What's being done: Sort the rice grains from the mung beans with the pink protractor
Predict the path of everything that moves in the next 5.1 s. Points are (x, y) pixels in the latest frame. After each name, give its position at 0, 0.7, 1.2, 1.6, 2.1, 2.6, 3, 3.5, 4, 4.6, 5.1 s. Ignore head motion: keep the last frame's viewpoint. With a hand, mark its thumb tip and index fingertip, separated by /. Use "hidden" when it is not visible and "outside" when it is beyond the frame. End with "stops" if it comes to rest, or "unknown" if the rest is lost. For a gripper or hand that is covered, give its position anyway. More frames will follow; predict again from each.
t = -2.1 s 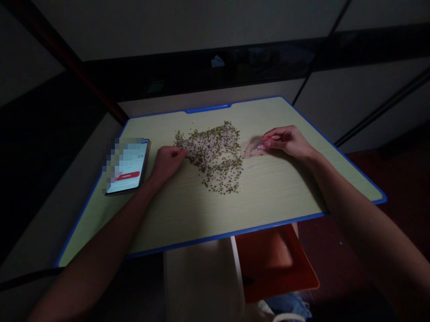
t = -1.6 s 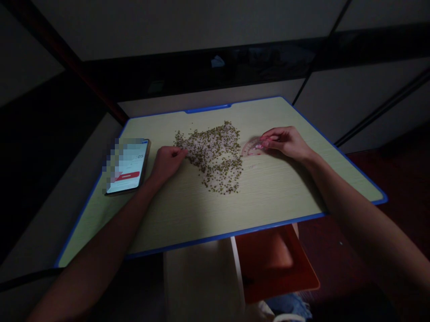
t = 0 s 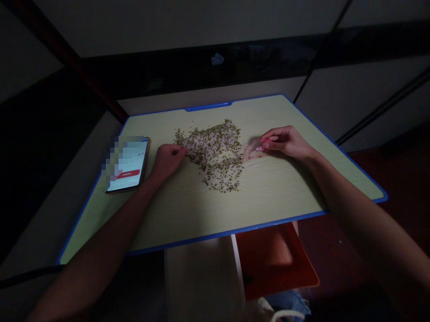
pink transparent protractor: (255, 149) (255, 152) (254, 153) (253, 155) (255, 156) stops

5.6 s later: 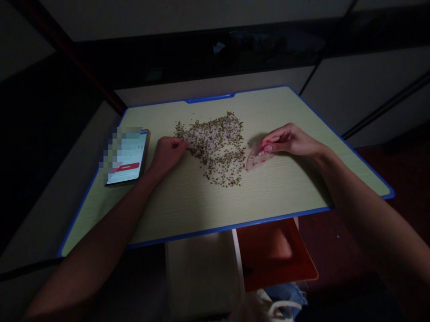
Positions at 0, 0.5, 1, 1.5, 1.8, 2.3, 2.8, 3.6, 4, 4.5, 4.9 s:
pink transparent protractor: (258, 156) (258, 151) (257, 152) (256, 149) (256, 152) (256, 151) (256, 143) (252, 150) (253, 151) stops
left hand: (188, 143)/(178, 154) (188, 143)/(178, 154) (187, 142)/(178, 154) (188, 142)/(178, 154) (187, 143)/(177, 153) (184, 139)/(180, 150) stops
right hand: (264, 151)/(261, 148) (265, 147)/(262, 144) (263, 147)/(261, 144) (263, 146)/(261, 142) (263, 147)/(261, 143) (262, 147)/(260, 142) (262, 138)/(263, 136) (257, 142)/(255, 140) (257, 144)/(256, 141) (258, 146)/(257, 143) (258, 147)/(256, 144)

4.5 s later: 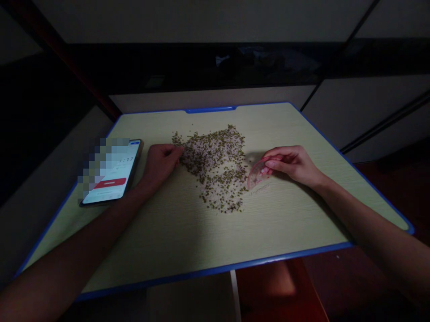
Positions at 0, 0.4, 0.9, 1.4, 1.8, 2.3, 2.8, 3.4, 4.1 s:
pink transparent protractor: (259, 174) (258, 174) (256, 175) (255, 175) (253, 176) (253, 178) stops
right hand: (264, 166)/(262, 163) (264, 168)/(261, 163) (262, 168)/(260, 165) (261, 170)/(259, 166) (260, 172)/(258, 167) (260, 174)/(259, 171) stops

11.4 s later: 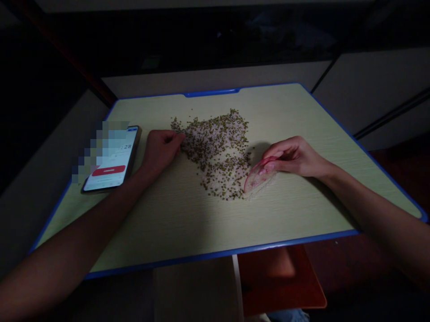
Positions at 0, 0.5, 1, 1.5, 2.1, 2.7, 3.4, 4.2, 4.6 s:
pink transparent protractor: (259, 176) (258, 178) (256, 179) (258, 181) (256, 179) (256, 181) (258, 189) (253, 170) (254, 152)
right hand: (265, 171)/(263, 166) (263, 173)/(262, 167) (263, 174)/(261, 168) (264, 175)/(261, 171) (263, 175)/(260, 169) (262, 176)/(258, 174) (261, 185)/(259, 184) (259, 166)/(259, 164) (263, 147)/(267, 146)

